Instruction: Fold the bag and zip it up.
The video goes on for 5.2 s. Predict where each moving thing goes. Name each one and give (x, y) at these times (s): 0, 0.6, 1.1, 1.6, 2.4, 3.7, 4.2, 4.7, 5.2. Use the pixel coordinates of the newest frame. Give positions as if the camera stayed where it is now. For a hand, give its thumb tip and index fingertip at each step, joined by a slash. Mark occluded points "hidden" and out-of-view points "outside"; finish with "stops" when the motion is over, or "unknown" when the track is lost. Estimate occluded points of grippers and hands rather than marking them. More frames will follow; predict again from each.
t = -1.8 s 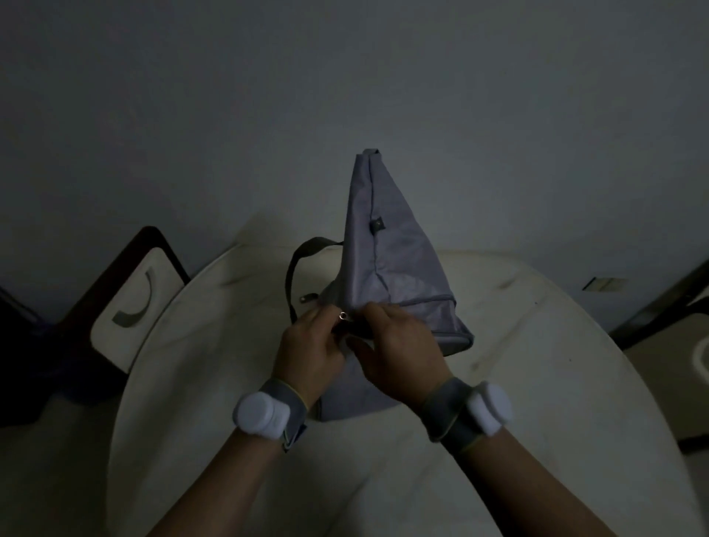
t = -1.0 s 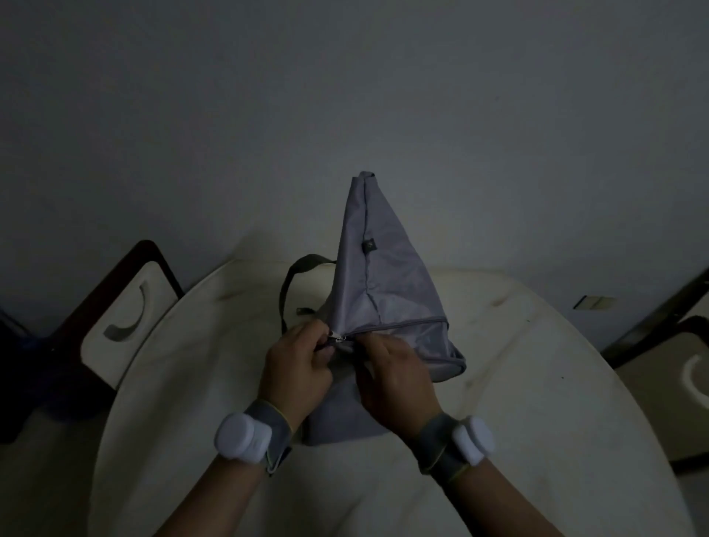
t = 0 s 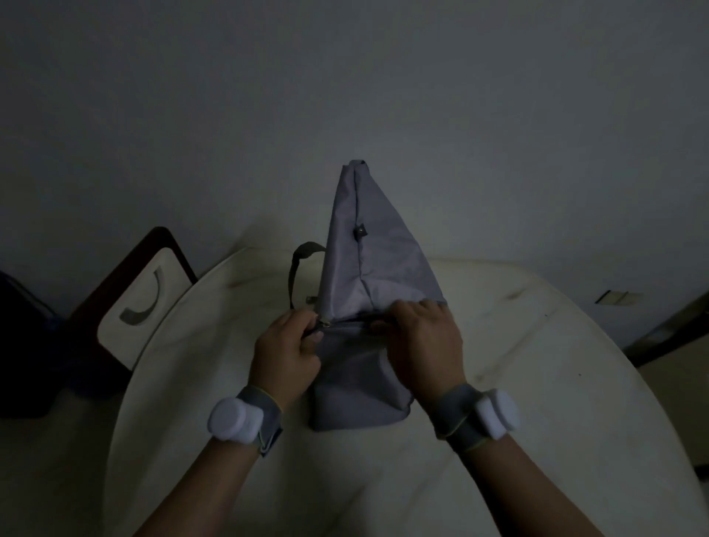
gray-purple fabric duffel bag: (363, 304) (387, 292) (385, 290) (357, 287) (348, 283) (440, 387) (405, 392) (418, 398) (410, 398)
left hand: (311, 338)/(312, 333) (332, 322)/(332, 319) (324, 323)/(327, 321) (355, 312)/(358, 302) (373, 293)/(373, 289) (350, 386)/(347, 388) (311, 420)/(306, 421) (320, 412)/(322, 413) (304, 415)/(304, 415)
right hand: (391, 329)/(397, 331) (331, 311)/(346, 299) (352, 304)/(364, 315) (378, 294)/(385, 308) (386, 321)/(393, 306) (372, 383)/(369, 378) (499, 433)/(505, 442) (386, 421)/(383, 415) (398, 426)/(399, 420)

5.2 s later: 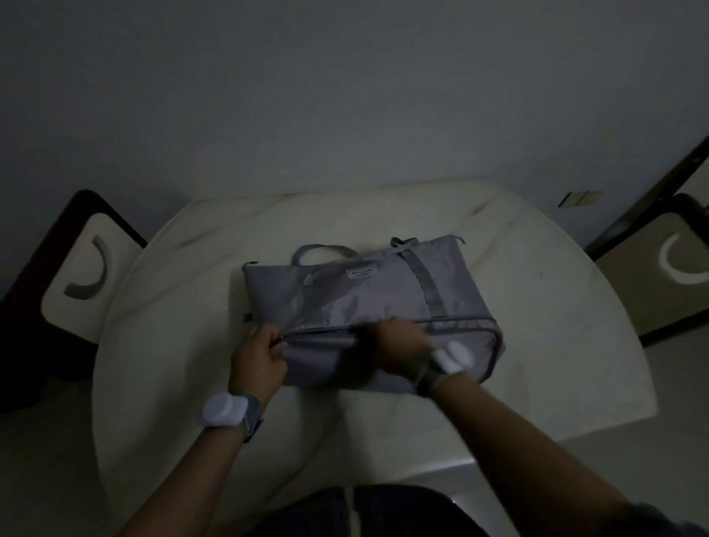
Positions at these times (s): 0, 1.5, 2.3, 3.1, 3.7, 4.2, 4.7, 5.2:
gray-purple fabric duffel bag: (374, 317) (373, 306) (373, 307) (352, 315) (347, 316) (350, 315) (354, 299) (420, 210)
left hand: (273, 351)/(272, 350) (269, 344)/(273, 335) (270, 349)/(273, 342) (235, 336)/(238, 328) (332, 336)/(331, 332) (421, 342)/(424, 325) (447, 304)/(442, 306) (368, 190)/(368, 187)
right hand: (365, 343)/(367, 339) (259, 337)/(281, 332) (277, 326)/(290, 322) (368, 315)/(361, 311) (407, 334)/(399, 321) (446, 351)/(462, 356) (450, 320)/(453, 316) (390, 178)/(393, 179)

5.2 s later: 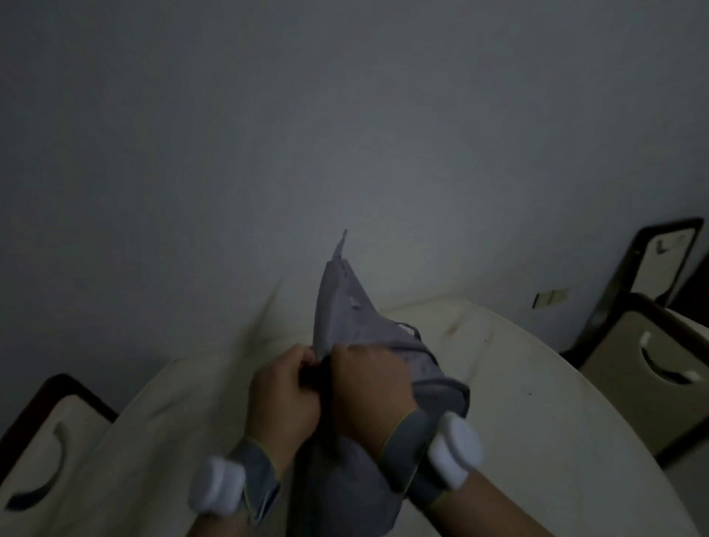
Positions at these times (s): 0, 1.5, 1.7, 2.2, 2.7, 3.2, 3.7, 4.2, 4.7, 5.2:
gray-purple fabric duffel bag: (366, 393) (329, 447) (330, 452) (335, 452) (309, 442) (316, 438) (308, 427) (280, 428) (377, 471) (374, 491)
left hand: (314, 378)/(314, 376) (276, 460)/(269, 454) (261, 474)/(277, 457) (260, 471)/(255, 476) (213, 466)/(213, 460) (352, 407)/(350, 398) (356, 398)/(348, 406) (298, 359)/(300, 357) (297, 497)/(294, 497) (277, 529)/(275, 528)
right hand: (332, 367)/(337, 364) (334, 451)/(348, 435) (256, 451)/(274, 421) (257, 432)/(270, 436) (375, 384)/(380, 388) (389, 435)/(402, 424) (361, 418)/(375, 411) (328, 449)/(349, 462) (348, 493)/(347, 479) (427, 500)/(421, 486)

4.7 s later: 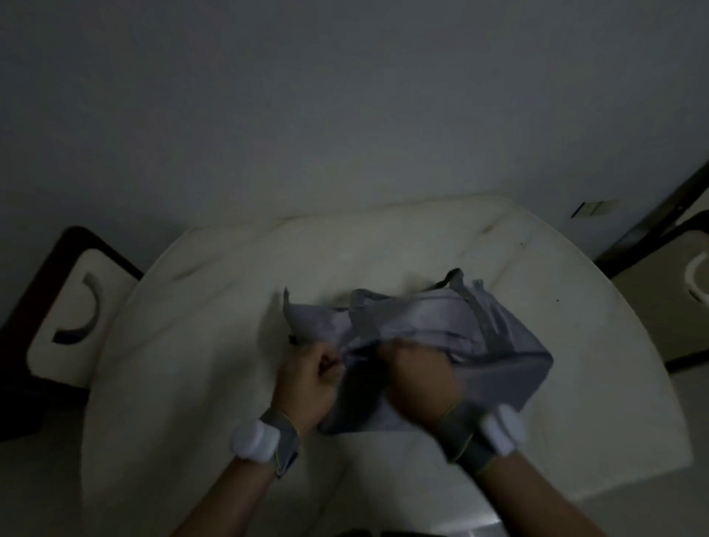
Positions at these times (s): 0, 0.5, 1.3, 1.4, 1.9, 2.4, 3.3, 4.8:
gray-purple fabric duffel bag: (415, 354) (405, 369) (413, 369) (414, 369) (416, 365) (413, 365) (403, 365) (458, 516)
left hand: (332, 367)/(330, 367) (311, 389)/(309, 389) (299, 400)/(305, 398) (298, 400)/(301, 401) (302, 393)/(303, 388) (302, 390)/(308, 385) (305, 382)/(302, 383) (485, 486)/(488, 497)
right hand: (386, 370)/(383, 357) (456, 382)/(450, 370) (311, 383)/(316, 372) (311, 382)/(314, 373) (298, 372)/(312, 362) (326, 358)/(335, 357) (488, 345)/(503, 364) (594, 433)/(585, 411)

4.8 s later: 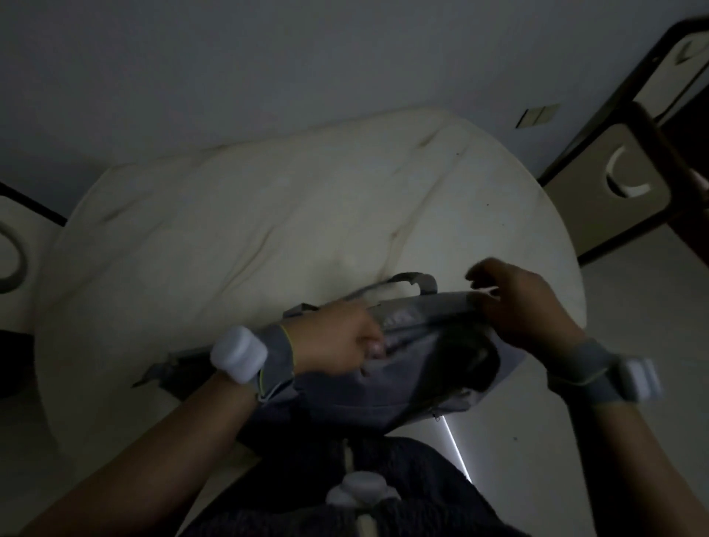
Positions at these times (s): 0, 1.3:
gray-purple fabric duffel bag: (354, 371) (249, 252)
left hand: (374, 344)/(378, 354) (101, 264)/(95, 264)
right hand: (468, 293)/(464, 277) (366, 179)/(364, 174)

